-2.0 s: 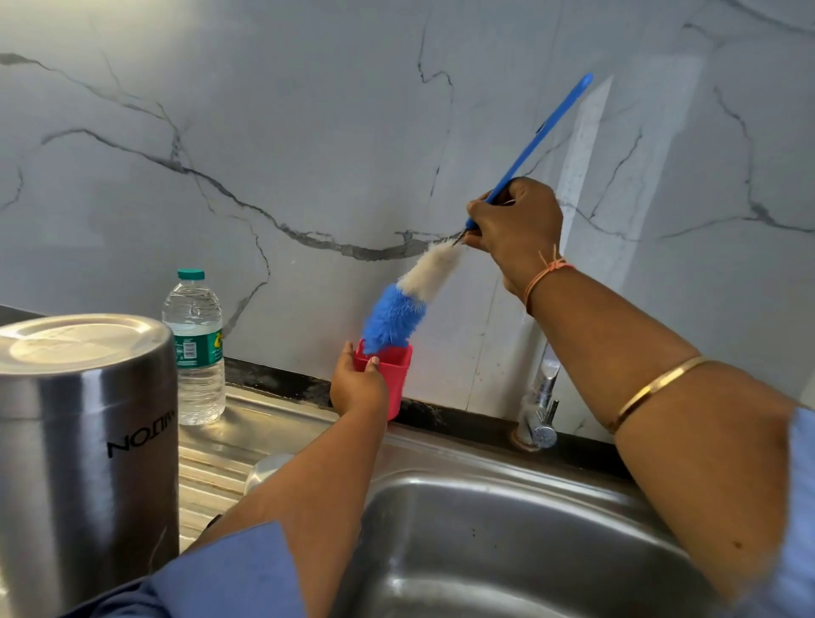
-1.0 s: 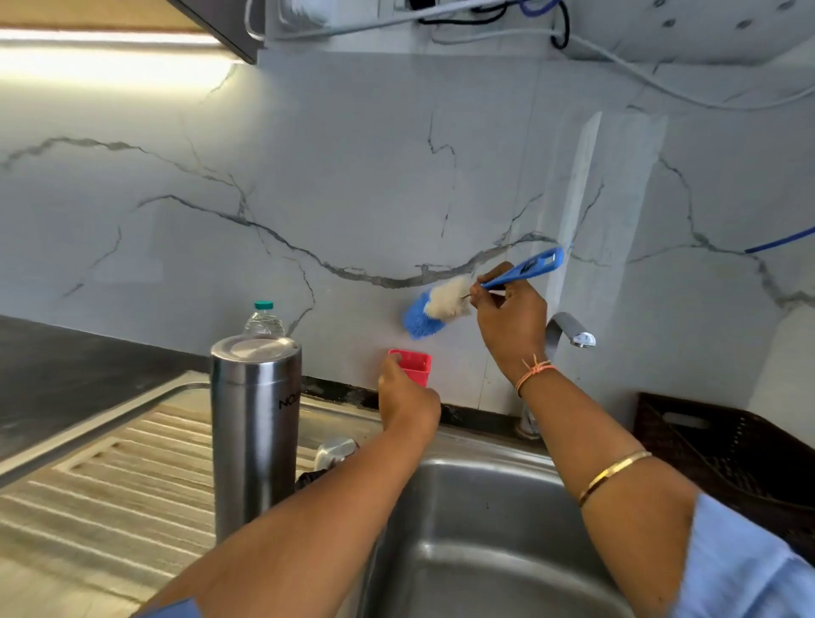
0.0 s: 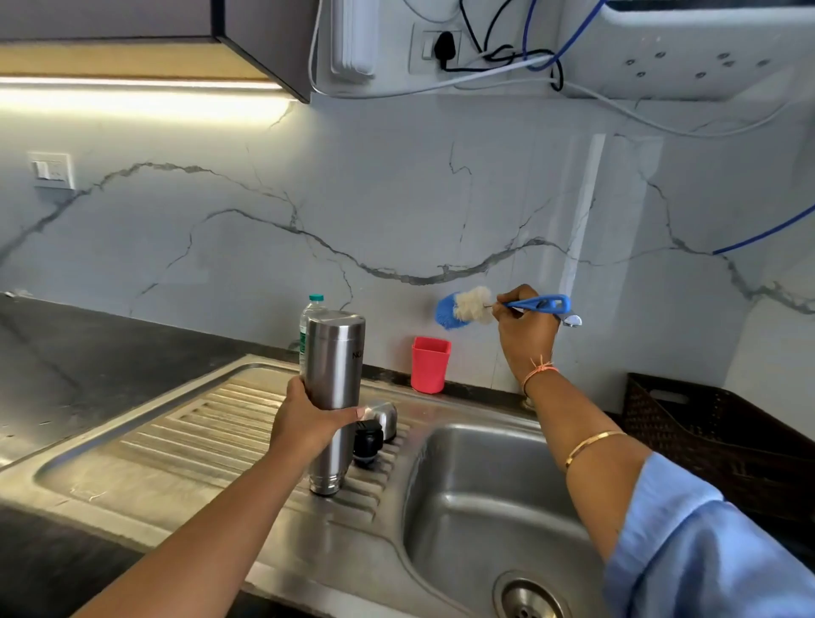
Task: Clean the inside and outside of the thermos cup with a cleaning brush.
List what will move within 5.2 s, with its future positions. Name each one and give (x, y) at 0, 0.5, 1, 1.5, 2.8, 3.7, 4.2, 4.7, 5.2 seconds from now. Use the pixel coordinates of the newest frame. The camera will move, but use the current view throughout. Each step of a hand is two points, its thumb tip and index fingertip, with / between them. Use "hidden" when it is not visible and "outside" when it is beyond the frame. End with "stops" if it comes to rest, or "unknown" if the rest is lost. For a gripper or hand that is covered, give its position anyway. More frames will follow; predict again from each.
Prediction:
blue and white bottle brush: (500, 305) (507, 313) (592, 330) (669, 311) (541, 427) (567, 391) (550, 386) (529, 400) (538, 399)
stainless steel thermos: (332, 401) (333, 363) (423, 365) (454, 324) (415, 300) (431, 309) (444, 314) (482, 330) (475, 331)
left hand: (367, 410)/(315, 380) (362, 348)/(326, 353) (427, 337)/(428, 367) (458, 299)/(460, 319) (427, 285)/(438, 297) (443, 293)/(462, 292) (466, 298)/(467, 310) (504, 324)/(502, 336) (518, 324)/(484, 333)
right hand: (501, 306)/(501, 303) (505, 313)/(506, 309) (587, 329)/(594, 327) (680, 320)/(695, 311) (536, 478)/(505, 428) (574, 405)/(572, 404) (552, 396)/(552, 399) (533, 421)/(523, 408) (541, 430)/(547, 403)

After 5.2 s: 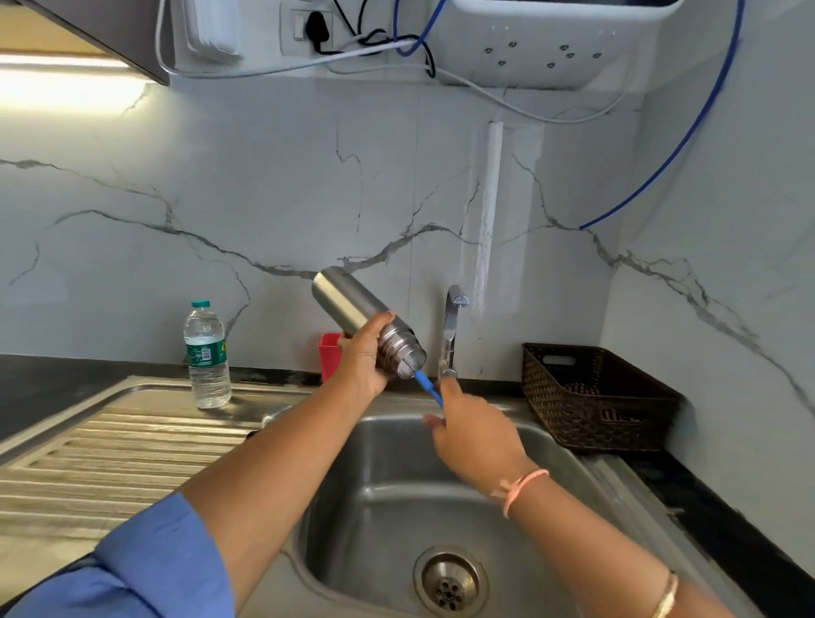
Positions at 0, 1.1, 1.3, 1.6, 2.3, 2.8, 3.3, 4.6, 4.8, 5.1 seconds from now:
blue and white bottle brush: (424, 381) (437, 407) (548, 453) (443, 429) (524, 489) (523, 487) (429, 419) (398, 416) (403, 420) (410, 413)
stainless steel thermos: (367, 321) (369, 347) (373, 361) (375, 363) (341, 364) (343, 357) (347, 360) (323, 361) (328, 368) (322, 368)
left hand: (403, 310)/(378, 323) (405, 340)/(378, 357) (396, 340)/(395, 364) (397, 348)/(394, 367) (369, 345)/(361, 363) (372, 344)/(358, 361) (369, 347)/(358, 360) (347, 349)/(339, 364) stops
right hand: (427, 411)/(435, 384) (429, 398)/(434, 419) (465, 440)/(460, 418) (422, 404)/(421, 424) (426, 453)/(432, 424) (408, 441)/(424, 409) (401, 415)/(412, 420) (396, 432)/(416, 435) (404, 417)/(398, 449) (428, 443)/(424, 418)

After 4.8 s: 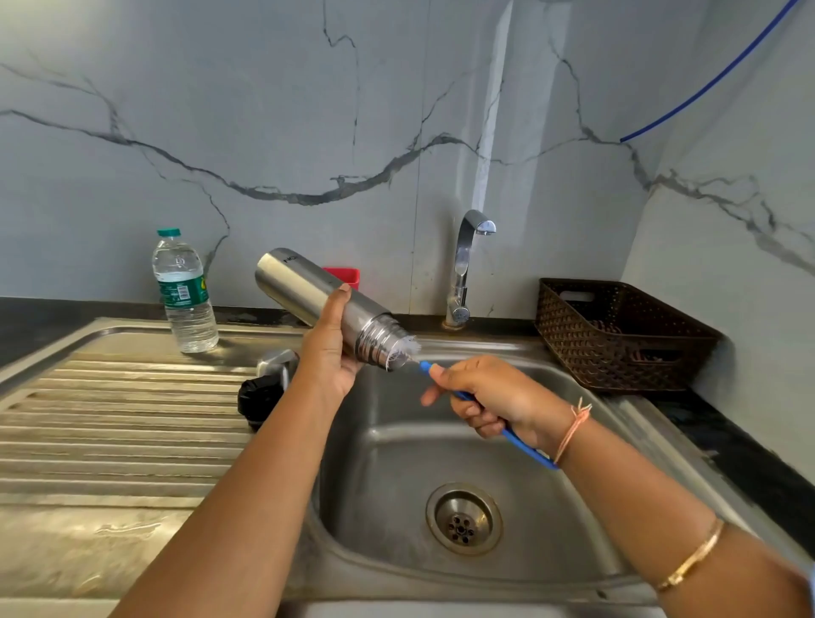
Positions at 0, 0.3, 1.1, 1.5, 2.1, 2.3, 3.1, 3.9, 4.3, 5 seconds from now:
blue and white bottle brush: (427, 367) (431, 358) (427, 371) (433, 370) (442, 371) (439, 362) (432, 373) (438, 357) (434, 379) (436, 392)
right hand: (428, 364)/(421, 400) (452, 391)/(447, 363) (428, 374)/(424, 375) (437, 364)/(425, 380) (445, 362)/(432, 382) (446, 390)/(460, 375) (431, 368)/(431, 396) (456, 396)/(462, 376) (433, 368)/(429, 397) (430, 353)/(447, 360)

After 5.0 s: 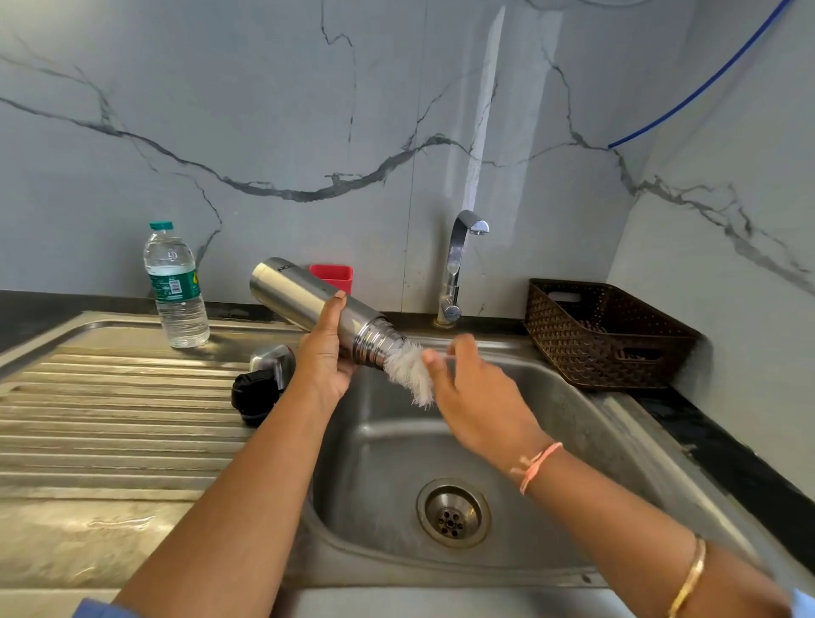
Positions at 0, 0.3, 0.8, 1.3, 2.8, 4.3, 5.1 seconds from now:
blue and white bottle brush: (430, 386) (482, 409) (494, 424) (487, 426) (473, 410) (524, 415) (543, 439)
stainless steel thermos: (322, 312) (330, 307) (336, 313) (326, 308) (327, 247) (369, 271) (373, 266)
left hand: (354, 297)/(349, 311) (359, 291)/(353, 307) (363, 298)/(358, 312) (355, 296)/(348, 309) (371, 253)/(341, 266) (411, 266)/(389, 288) (411, 260)/(393, 278)
right hand: (425, 348)/(440, 355) (414, 384)/(435, 359) (397, 394)/(432, 349) (412, 373)/(412, 386) (399, 318)/(392, 326) (433, 332)/(442, 343) (441, 357)/(441, 356)

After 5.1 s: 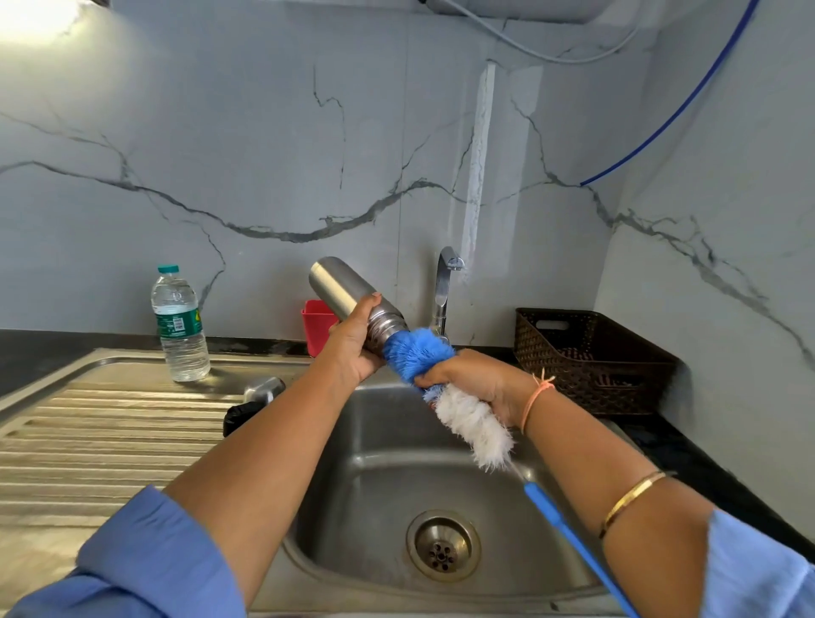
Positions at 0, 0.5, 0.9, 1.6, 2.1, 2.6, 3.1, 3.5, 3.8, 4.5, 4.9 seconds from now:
blue and white bottle brush: (511, 465) (520, 495) (517, 472) (462, 312) (401, 263) (397, 244) (355, 274) (453, 361) (537, 377) (504, 433) (520, 423)
stainless steel thermos: (357, 302) (357, 305) (346, 324) (326, 361) (328, 357) (323, 354) (331, 362) (335, 357) (339, 341) (298, 321) (308, 322)
left hand: (390, 296)/(377, 312) (388, 295)/(379, 308) (372, 333)/(360, 337) (320, 375)/(306, 355) (325, 363)/(314, 358) (322, 356)/(312, 358) (319, 341)/(319, 365) (344, 345)/(357, 362) (385, 335)/(377, 340) (366, 303)/(363, 312) (360, 305)/(360, 318)
right hand: (414, 386)/(415, 386) (433, 403)/(442, 401) (444, 434)/(454, 384) (402, 283)/(397, 257) (347, 282)/(339, 274) (341, 279)/(344, 272) (365, 276)/(368, 264) (387, 325)/(396, 299) (448, 324)/(451, 263) (424, 341)/(423, 283) (432, 338)/(424, 284)

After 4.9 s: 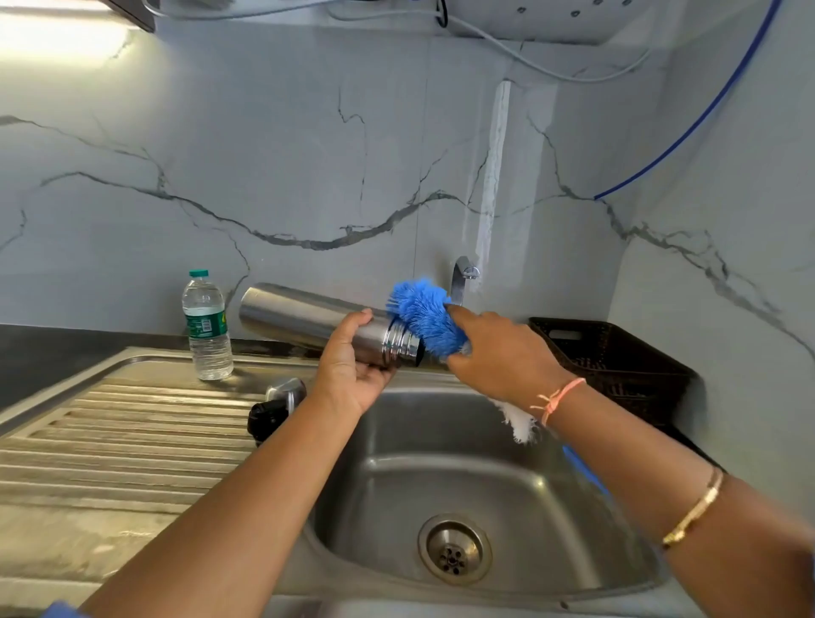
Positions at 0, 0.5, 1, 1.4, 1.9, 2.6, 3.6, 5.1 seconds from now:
blue and white bottle brush: (532, 426) (537, 446) (523, 425) (532, 426) (530, 428) (536, 435) (555, 411) (617, 386)
stainless steel thermos: (331, 325) (349, 336) (373, 342) (373, 337) (376, 337) (404, 347) (435, 371) (379, 383)
left hand: (380, 310)/(380, 322) (375, 309)/(384, 314) (403, 306)/(417, 326) (371, 312)/(391, 332) (370, 314)/(398, 323) (403, 325)/(429, 322) (459, 331)/(429, 303) (446, 399)/(419, 336)
right hand: (448, 343)/(441, 291) (447, 366)/(432, 309) (449, 375)/(422, 325) (470, 390)/(451, 349) (469, 390)/(449, 333) (446, 352)/(439, 291) (475, 323)/(458, 258) (509, 344)/(479, 298)

